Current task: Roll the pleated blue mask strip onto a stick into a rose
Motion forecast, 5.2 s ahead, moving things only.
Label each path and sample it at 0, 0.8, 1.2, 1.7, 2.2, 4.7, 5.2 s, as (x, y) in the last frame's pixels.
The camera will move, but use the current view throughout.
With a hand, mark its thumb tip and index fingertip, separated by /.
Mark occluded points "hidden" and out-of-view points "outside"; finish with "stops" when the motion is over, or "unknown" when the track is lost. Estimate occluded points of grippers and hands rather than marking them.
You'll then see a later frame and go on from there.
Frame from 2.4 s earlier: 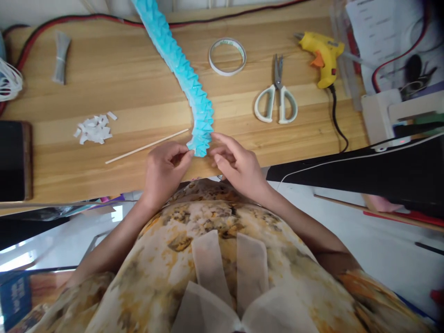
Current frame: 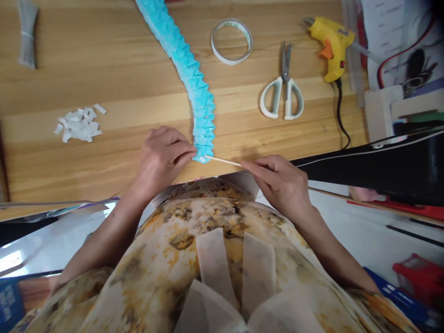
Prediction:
pleated blue mask strip: (186, 63) (185, 63) (185, 62) (186, 61) (190, 65) hidden (184, 53)
wooden stick: (247, 166) (248, 166) (249, 166) (250, 165) (249, 165) (259, 152) (320, 88)
left hand: (196, 150)/(195, 154) (198, 150)/(196, 154) (202, 150)/(200, 154) (207, 144)/(199, 156) (207, 143)/(196, 154) unknown
right hand: (254, 169)/(240, 166) (258, 170)/(243, 166) (256, 168)/(243, 165) (255, 167)/(242, 165) (253, 166)/(241, 165) (268, 158)/(256, 149) (319, 96)/(308, 85)

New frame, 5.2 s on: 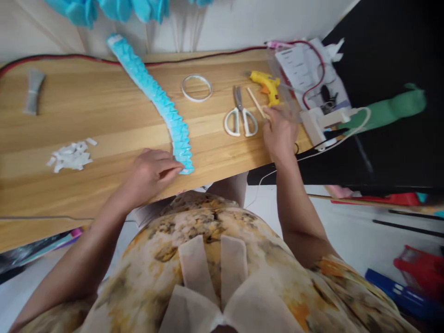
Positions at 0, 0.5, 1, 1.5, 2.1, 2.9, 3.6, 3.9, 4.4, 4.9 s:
pleated blue mask strip: (160, 100) (157, 102) (157, 102) (159, 104) (161, 104) (159, 105) (160, 106) (160, 107) stops
left hand: (180, 168)/(181, 173) (179, 171)/(184, 174) (162, 166)/(167, 166) (166, 171)/(178, 170) (172, 179)/(172, 183) (177, 171)/(170, 149) (179, 168)/(174, 151) (177, 172)/(178, 175) (181, 176)/(183, 179) (180, 175)/(184, 181)
right hand: (264, 120)/(256, 113) (202, 166)/(189, 170) (200, 164)/(189, 167) (199, 165)/(184, 166) (193, 168)/(193, 170) (193, 169)/(190, 165) (187, 176)/(181, 156) (187, 176)/(181, 156) (188, 177)/(181, 158) (189, 177)/(180, 160)

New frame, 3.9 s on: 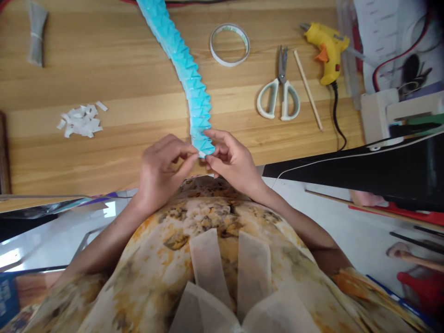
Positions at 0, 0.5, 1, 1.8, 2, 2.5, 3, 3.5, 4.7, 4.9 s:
left hand: (196, 153)/(197, 157) (199, 158)/(201, 162) (198, 157)/(201, 164) (205, 160)/(203, 168) (210, 157)/(202, 165) (205, 159)/(197, 165) (206, 161)/(199, 168) (209, 162)/(201, 165) stops
right hand: (205, 159)/(201, 134) (206, 160)/(200, 136) (207, 160)/(199, 139) (208, 156)/(205, 132) (209, 159)/(204, 134) (216, 159)/(209, 146) (210, 157)/(209, 163) stops

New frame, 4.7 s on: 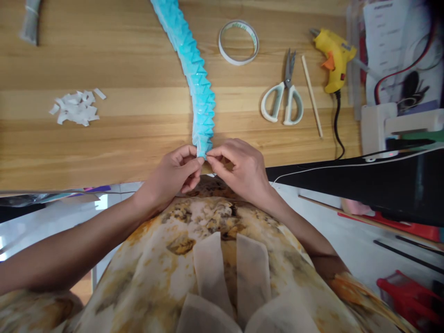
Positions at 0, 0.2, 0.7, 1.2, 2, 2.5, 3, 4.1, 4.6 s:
pleated blue mask strip: (193, 62) (193, 62) (193, 62) (196, 66) (185, 65) (176, 73) (177, 59) (177, 59) (191, 91)
small white tape backing piece: hidden hidden (220, 146) (226, 143) (206, 137) (202, 141) (207, 135) hidden hidden
left hand: (205, 160)/(202, 164) (205, 161)/(203, 165) (203, 161)/(199, 167) (201, 171)/(193, 184) (196, 174)/(193, 183) (181, 178)/(186, 184) (209, 140)/(204, 142) (11, 8)/outside outside
right hand: (212, 156)/(209, 163) (213, 157)/(209, 164) (222, 147)/(219, 154) (229, 142)/(225, 147) (209, 135)/(206, 141) (205, 139)/(202, 143) (210, 136)/(205, 142) (202, 24)/(197, 19) (204, 43)/(194, 31)

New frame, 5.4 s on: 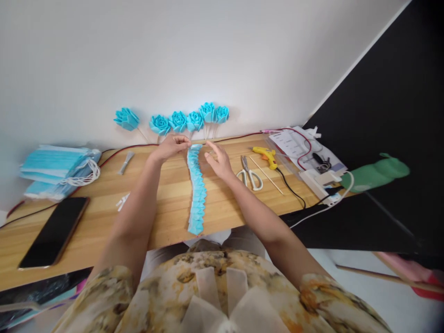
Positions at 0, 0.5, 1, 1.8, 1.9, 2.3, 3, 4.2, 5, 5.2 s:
left hand: (192, 145)/(189, 147) (201, 145)/(196, 148) (208, 138)/(204, 143) (207, 146)/(208, 146) (208, 146)/(208, 146) (206, 147)/(208, 147) (206, 146)/(208, 147) (210, 146)/(205, 149) (204, 140)/(204, 144) (201, 133)/(202, 139)
right hand: (206, 153)/(203, 143) (209, 148)/(206, 148) (213, 145)/(211, 148) (211, 148)/(209, 147) (211, 148)/(208, 148) (210, 149)/(207, 150) (211, 150)/(207, 150) (210, 147)/(211, 150) stops

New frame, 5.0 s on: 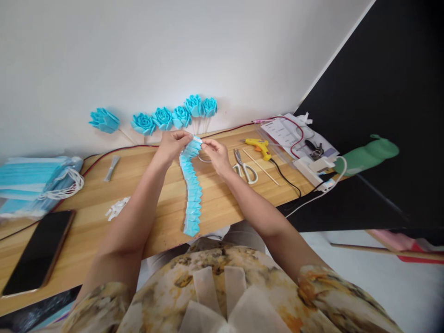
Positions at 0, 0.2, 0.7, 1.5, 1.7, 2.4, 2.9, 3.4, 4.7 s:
small white tape backing piece: hidden hidden hidden hidden (199, 142) (135, 155) hidden hidden hidden
left hand: (192, 137)/(192, 141) (189, 129)/(190, 136) (197, 141)/(200, 141) (195, 143)/(198, 144) (196, 143)/(198, 144) (129, 157)/(131, 160) (115, 200)/(109, 199) (177, 147)/(178, 144) (191, 146)/(193, 149)

